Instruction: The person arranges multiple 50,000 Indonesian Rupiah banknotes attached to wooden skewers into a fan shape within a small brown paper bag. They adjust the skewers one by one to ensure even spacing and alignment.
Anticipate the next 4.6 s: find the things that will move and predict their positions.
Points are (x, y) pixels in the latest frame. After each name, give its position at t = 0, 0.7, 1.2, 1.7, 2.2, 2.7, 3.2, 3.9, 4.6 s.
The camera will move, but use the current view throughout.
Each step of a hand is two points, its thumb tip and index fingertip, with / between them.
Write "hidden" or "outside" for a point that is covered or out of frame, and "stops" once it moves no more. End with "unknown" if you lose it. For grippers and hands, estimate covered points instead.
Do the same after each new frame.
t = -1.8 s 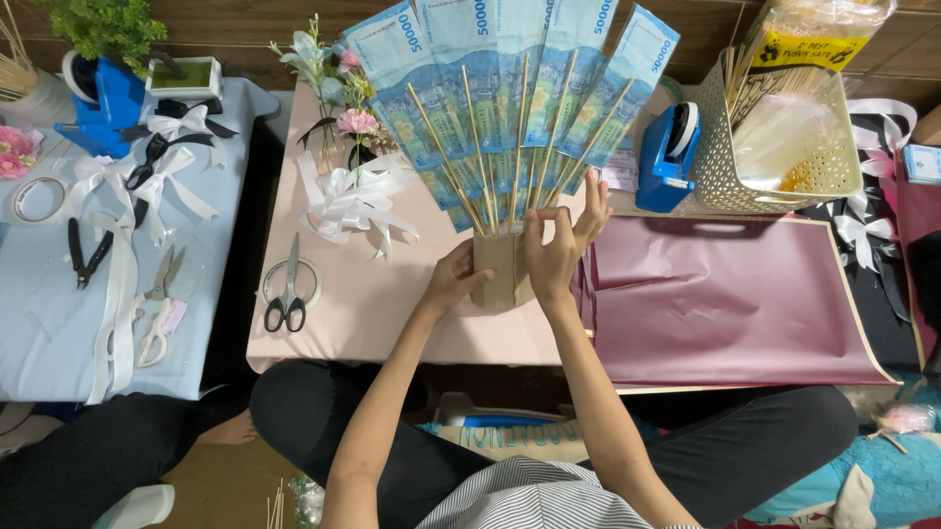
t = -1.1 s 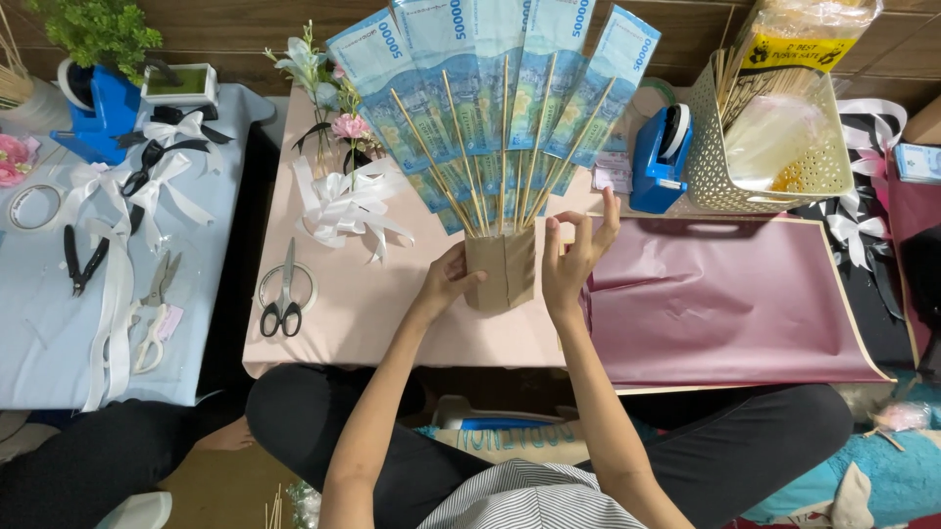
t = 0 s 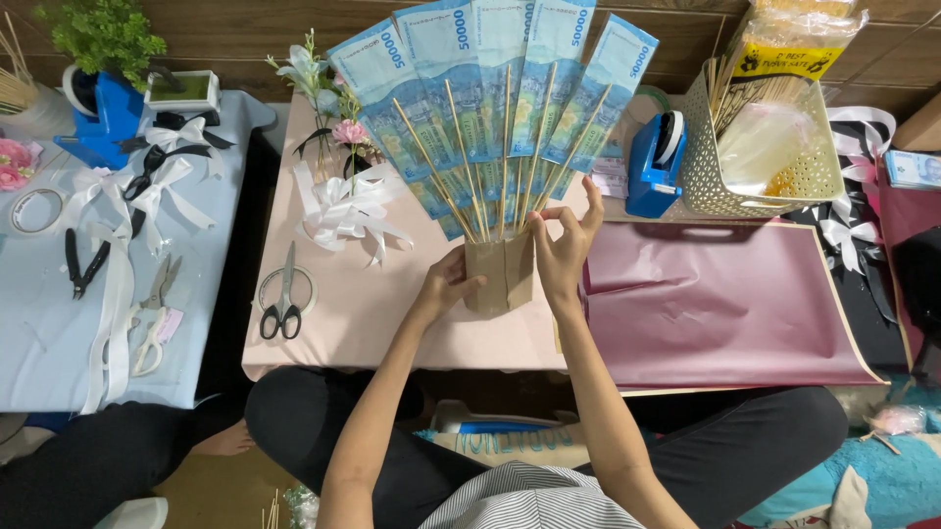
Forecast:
blue banknote on a wooden skewer: (594, 112) (605, 98) (638, 73) (688, 24) (687, 20) (667, 21) (643, 36) (631, 62) (618, 80)
right hand: (530, 210)/(540, 220) (536, 198)/(543, 208) (554, 180)/(561, 190) (595, 129)/(596, 144) (614, 107)/(611, 130) (595, 118)/(596, 138) (580, 130)/(584, 150) (562, 162)/(567, 174) (547, 188)/(553, 199)

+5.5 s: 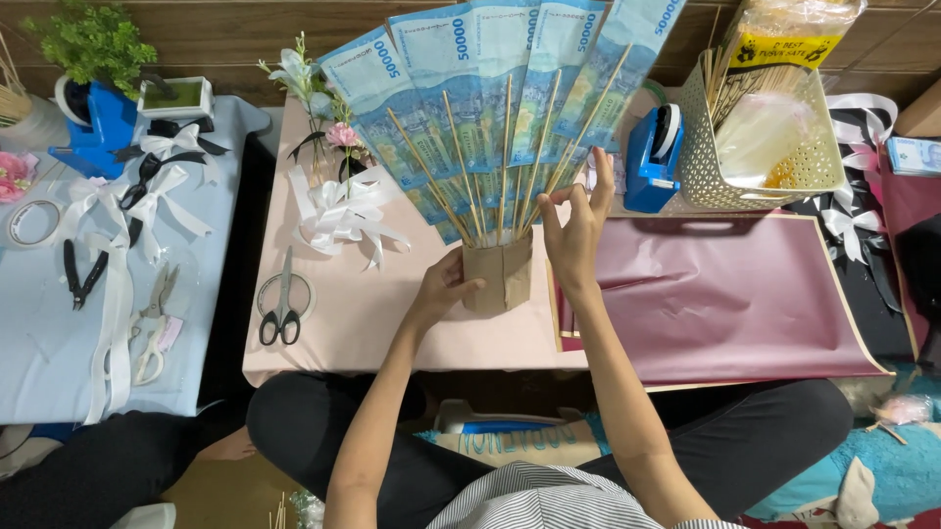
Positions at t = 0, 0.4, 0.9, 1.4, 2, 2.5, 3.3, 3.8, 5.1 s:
blue banknote on a wooden skewer: (612, 81) (602, 81) (595, 101) (589, 103) (591, 103) (619, 71) (628, 26) (611, 15) (601, 34)
right hand: (540, 193)/(553, 204) (536, 195)/(546, 205) (530, 210)/(540, 218) (524, 211)/(538, 218) (525, 209)/(536, 215) (546, 183)/(553, 190) (575, 117)/(578, 133) (563, 109)/(569, 128) (549, 147)/(553, 154)

